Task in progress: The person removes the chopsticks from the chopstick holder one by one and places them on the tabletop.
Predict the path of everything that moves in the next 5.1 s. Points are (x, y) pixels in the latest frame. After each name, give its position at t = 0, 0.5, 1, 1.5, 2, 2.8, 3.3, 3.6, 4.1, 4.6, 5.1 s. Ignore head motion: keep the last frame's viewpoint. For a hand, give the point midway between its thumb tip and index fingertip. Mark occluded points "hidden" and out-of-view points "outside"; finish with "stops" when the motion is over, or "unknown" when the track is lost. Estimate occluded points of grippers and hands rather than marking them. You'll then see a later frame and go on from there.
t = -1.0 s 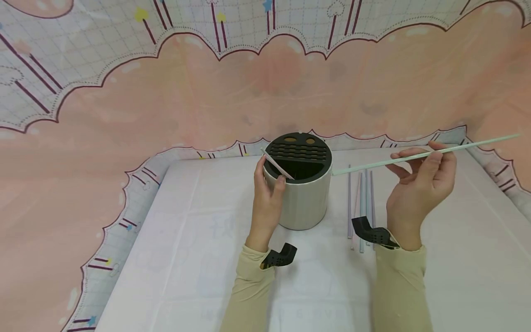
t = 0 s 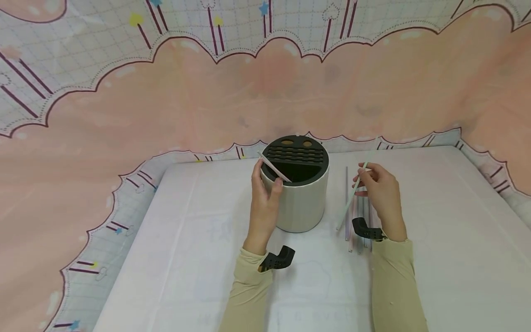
pale green chopstick: (352, 197) (344, 211) (342, 217) stops
pink chopstick: (275, 169) (275, 169) (275, 169) (275, 169) (275, 169) (275, 169) (275, 169) (275, 169) (289, 163) (332, 155) (408, 151)
right hand: (352, 167) (341, 180) (338, 188) (336, 194) (336, 187) (347, 160) (310, 170) (285, 179) (288, 177) (318, 159) (398, 149)

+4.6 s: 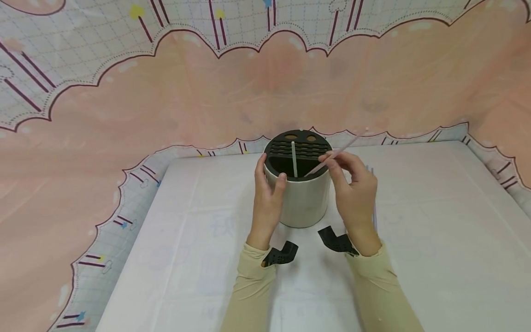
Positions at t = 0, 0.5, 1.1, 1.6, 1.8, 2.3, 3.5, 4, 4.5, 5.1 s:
pink chopstick: (336, 153) (416, 152) (355, 179) (340, 204) (344, 203) stops
pale green chopstick: (294, 160) (294, 160) (294, 160) (294, 160) (294, 160) (294, 160) (294, 160) (291, 163) (324, 154) (424, 144)
right hand: (321, 158) (405, 149) (355, 162) (338, 188) (340, 190) (340, 191) (307, 169) (287, 179) (305, 168) (392, 149)

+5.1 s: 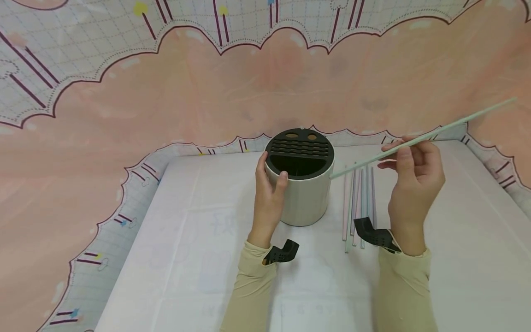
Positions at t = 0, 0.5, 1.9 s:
pale green chopstick: (423, 137) (397, 157) (380, 210)
right hand: (393, 143) (388, 157) (373, 194)

